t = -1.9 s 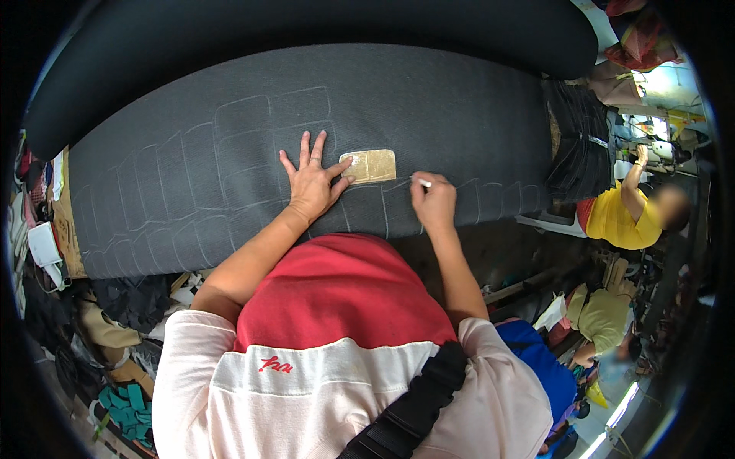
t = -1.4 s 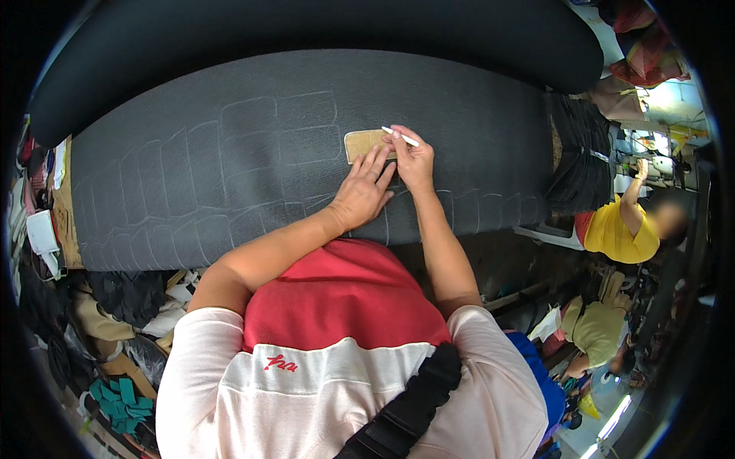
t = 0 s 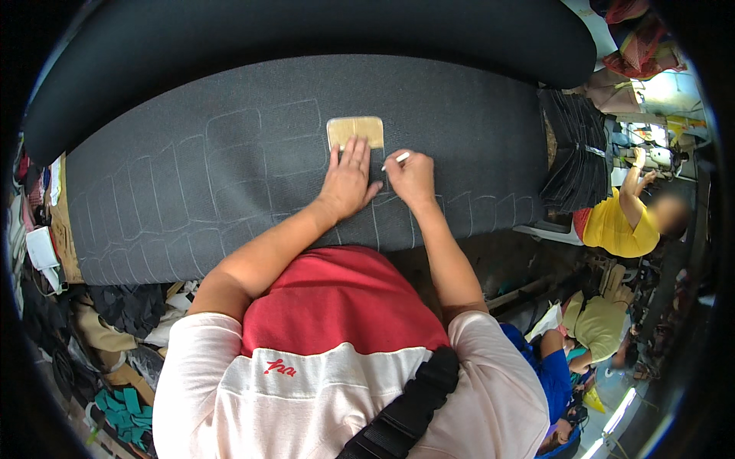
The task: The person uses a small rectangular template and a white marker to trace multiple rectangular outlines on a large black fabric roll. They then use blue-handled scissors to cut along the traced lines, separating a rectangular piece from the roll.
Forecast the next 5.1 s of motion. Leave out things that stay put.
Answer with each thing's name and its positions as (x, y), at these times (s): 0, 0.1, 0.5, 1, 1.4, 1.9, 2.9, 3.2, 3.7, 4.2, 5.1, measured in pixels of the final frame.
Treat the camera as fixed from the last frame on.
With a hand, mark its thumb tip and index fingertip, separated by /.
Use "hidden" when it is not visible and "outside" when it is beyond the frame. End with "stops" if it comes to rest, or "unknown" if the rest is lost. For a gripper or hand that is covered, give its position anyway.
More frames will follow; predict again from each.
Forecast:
small tan cardboard template: (355, 133) (350, 112) (338, 111) (351, 111) (352, 106) (416, 167) (401, 173) (401, 173) (400, 140) (388, 142) (394, 110)
white marker: (397, 160) (408, 139) (343, 94) (390, 96) (416, 122) (443, 150) (433, 154) (428, 175) (439, 157) (389, 125) (422, 100)
left hand: (378, 181)/(364, 141) (376, 163)/(362, 124) (374, 160)/(358, 124) (375, 161)/(359, 122) (351, 110)/(339, 91) (362, 165)/(356, 155) (389, 187)/(387, 169) (390, 187)/(387, 169) (387, 155)/(384, 137) (386, 155)/(381, 137) (382, 121)/(379, 104)
right hand: (393, 152)/(391, 152) (401, 134)/(398, 135) (337, 95)/(338, 92) (378, 93)/(379, 94) (401, 117)/(398, 115) (428, 164)/(425, 144) (425, 153)/(424, 149) (424, 171)/(426, 171) (429, 157)/(426, 154) (390, 126)/(390, 121) (416, 100)/(415, 97)

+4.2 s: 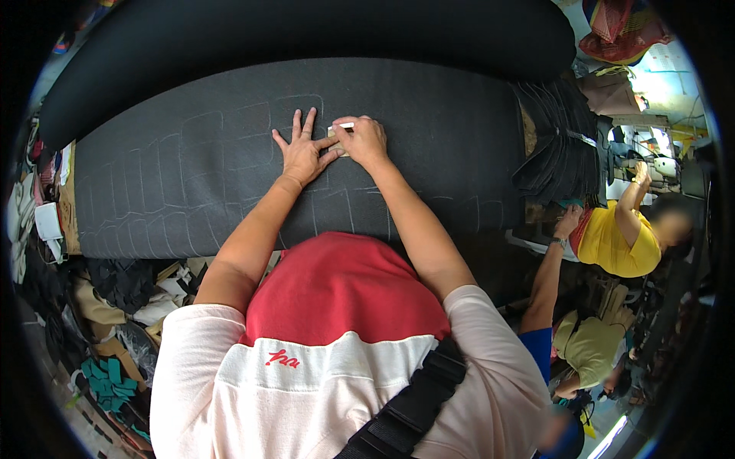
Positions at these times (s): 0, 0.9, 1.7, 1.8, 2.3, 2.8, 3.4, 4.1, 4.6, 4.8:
small tan cardboard template: (343, 141) (350, 111) (352, 111) (349, 107) (407, 170) (403, 173) (406, 173) (400, 141) (394, 142) (401, 143)
white marker: (342, 125) (374, 99) (378, 115) (384, 118) (434, 154) (414, 150) (439, 194) (453, 142) (407, 127) (437, 148)
left hand: (340, 154)/(338, 137) (338, 121)/(337, 105) (338, 118)/(338, 105) (335, 114)/(331, 101) (414, 237)/(407, 222) (412, 231)/(413, 185) (429, 198)/(421, 174) (420, 176)/(411, 146) stops
right hand: (342, 126)/(344, 121) (366, 99)/(368, 97) (371, 114)/(373, 113) (376, 116)/(375, 117) (423, 169)/(419, 148) (407, 151)/(404, 146) (431, 193)/(433, 190) (449, 139)/(448, 135) (407, 127)/(405, 123) (428, 144)/(429, 144)

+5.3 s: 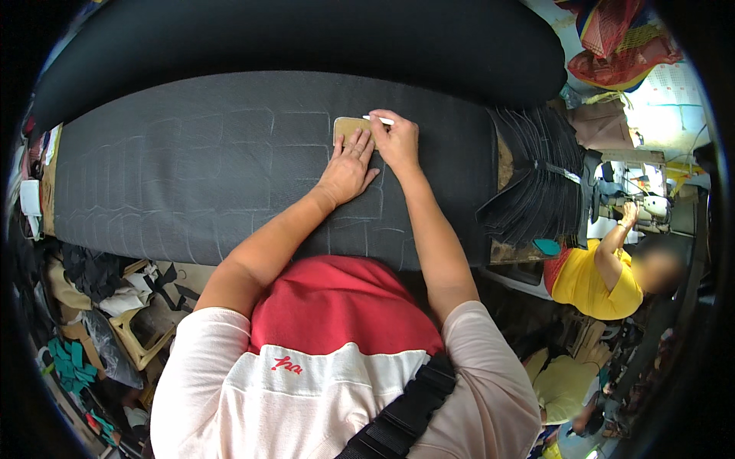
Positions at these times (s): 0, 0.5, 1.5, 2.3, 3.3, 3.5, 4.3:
small tan cardboard template: (356, 133) (358, 133) (206, 191) (286, 165) (398, 205) (390, 206) (404, 182)
white marker: (379, 119) (386, 122) (395, 188) (392, 186) (415, 188) (399, 190) (431, 204)
left hand: (376, 171)/(370, 138) (376, 172)/(369, 140) (200, 189)/(198, 195) (285, 159)/(285, 157) (387, 217)/(388, 198) (386, 217)/(386, 198) (387, 192)/(391, 173)
right hand: (373, 116)/(373, 112) (381, 119)/(383, 117) (386, 189)/(389, 177) (378, 189)/(386, 174) (409, 185)/(409, 180) (396, 187)/(399, 185) (424, 198)/(423, 197)

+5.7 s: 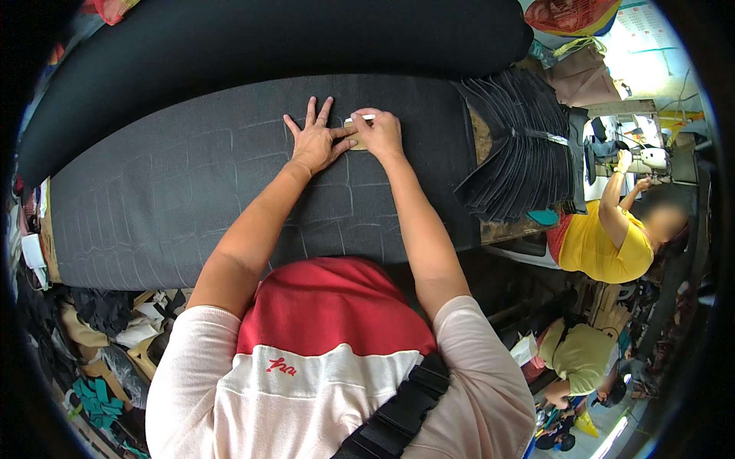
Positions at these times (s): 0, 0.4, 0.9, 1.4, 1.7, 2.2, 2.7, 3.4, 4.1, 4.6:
small tan cardboard template: (358, 135) (369, 135) (374, 133) (391, 125) (457, 162) (421, 199) (423, 197) (422, 196) (430, 197) (423, 163)
white marker: (361, 118) (400, 122) (406, 119) (415, 143) (479, 162) (435, 184) (442, 187) (450, 188) (403, 232) (481, 198)
left hand: (353, 144)/(352, 127) (354, 144)/(355, 130) (360, 139)/(356, 125) (379, 122)/(378, 125) (391, 218)/(391, 175) (405, 232)/(423, 213) (420, 230)/(430, 208) (417, 229)/(425, 207) (416, 210)/(440, 183) (422, 198)/(425, 172)
right hand: (355, 113)/(359, 114) (394, 116)/(398, 116) (399, 114)/(400, 115) (402, 143)/(406, 135) (467, 168)/(471, 157) (433, 197)/(431, 185) (439, 190)/(436, 183) (448, 182)/(449, 181) (397, 231)/(398, 232) (480, 192)/(478, 188)

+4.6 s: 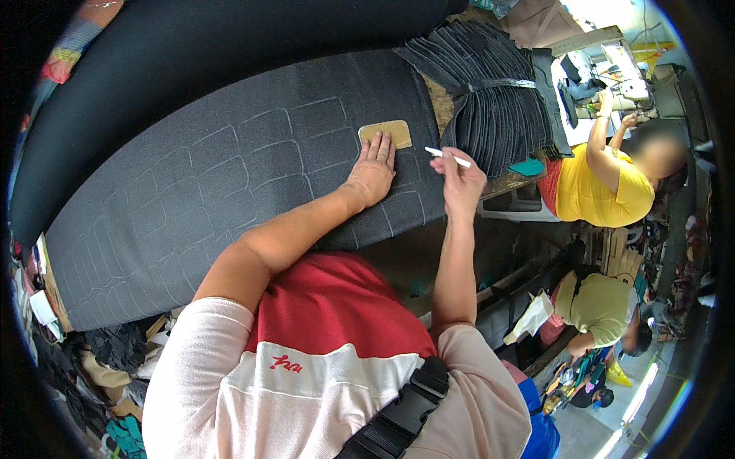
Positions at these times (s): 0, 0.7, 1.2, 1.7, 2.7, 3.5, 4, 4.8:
small tan cardboard template: (385, 135) (378, 139) (377, 124) (376, 108) hidden (123, 256) (122, 270) (125, 274)
white marker: (448, 157) (368, 130) (422, 126) (412, 108) (408, 94) (406, 137) (292, 158) (267, 199)
black fabric sheet with traced outlines: (211, 187) (211, 187) (211, 187) (211, 187) (211, 187) (211, 187) (211, 187) (228, 185)
right hand: (445, 152)/(443, 148) (363, 130)/(365, 128) (417, 120)/(417, 124) (408, 102)/(408, 103) (401, 90)/(403, 93) (389, 141)/(398, 128) (282, 162)/(284, 154) (258, 208)/(253, 202)

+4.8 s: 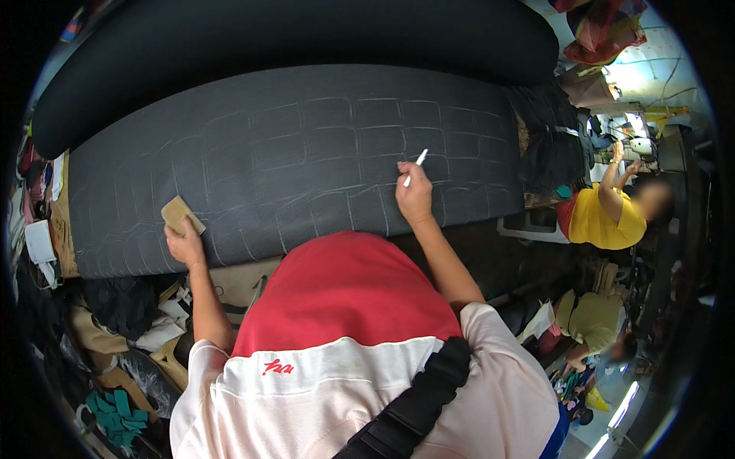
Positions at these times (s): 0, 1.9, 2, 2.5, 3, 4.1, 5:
small tan cardboard template: (183, 217) (384, 145) (386, 125) (352, 63) (416, 158) (319, 218) (166, 269)
white marker: (416, 168) (421, 142) (441, 156) (474, 262) (499, 218) (466, 152) (419, 139)
black fabric sheet with traced outlines: (293, 158) (257, 158) (257, 155) (270, 141) (276, 147) (287, 157) (290, 165)
left hand: (184, 214)/(170, 220) (383, 116)/(368, 123) (397, 113)/(375, 116) (359, 57)/(331, 61) (419, 156)/(402, 153) (320, 202)/(309, 204) (157, 263)/(162, 267)
right hand: (401, 173)/(401, 167) (396, 163)/(415, 140) (414, 168)/(433, 146) (460, 255)/(472, 252) (485, 215)/(496, 208) (438, 161)/(461, 138) (383, 148)/(418, 124)

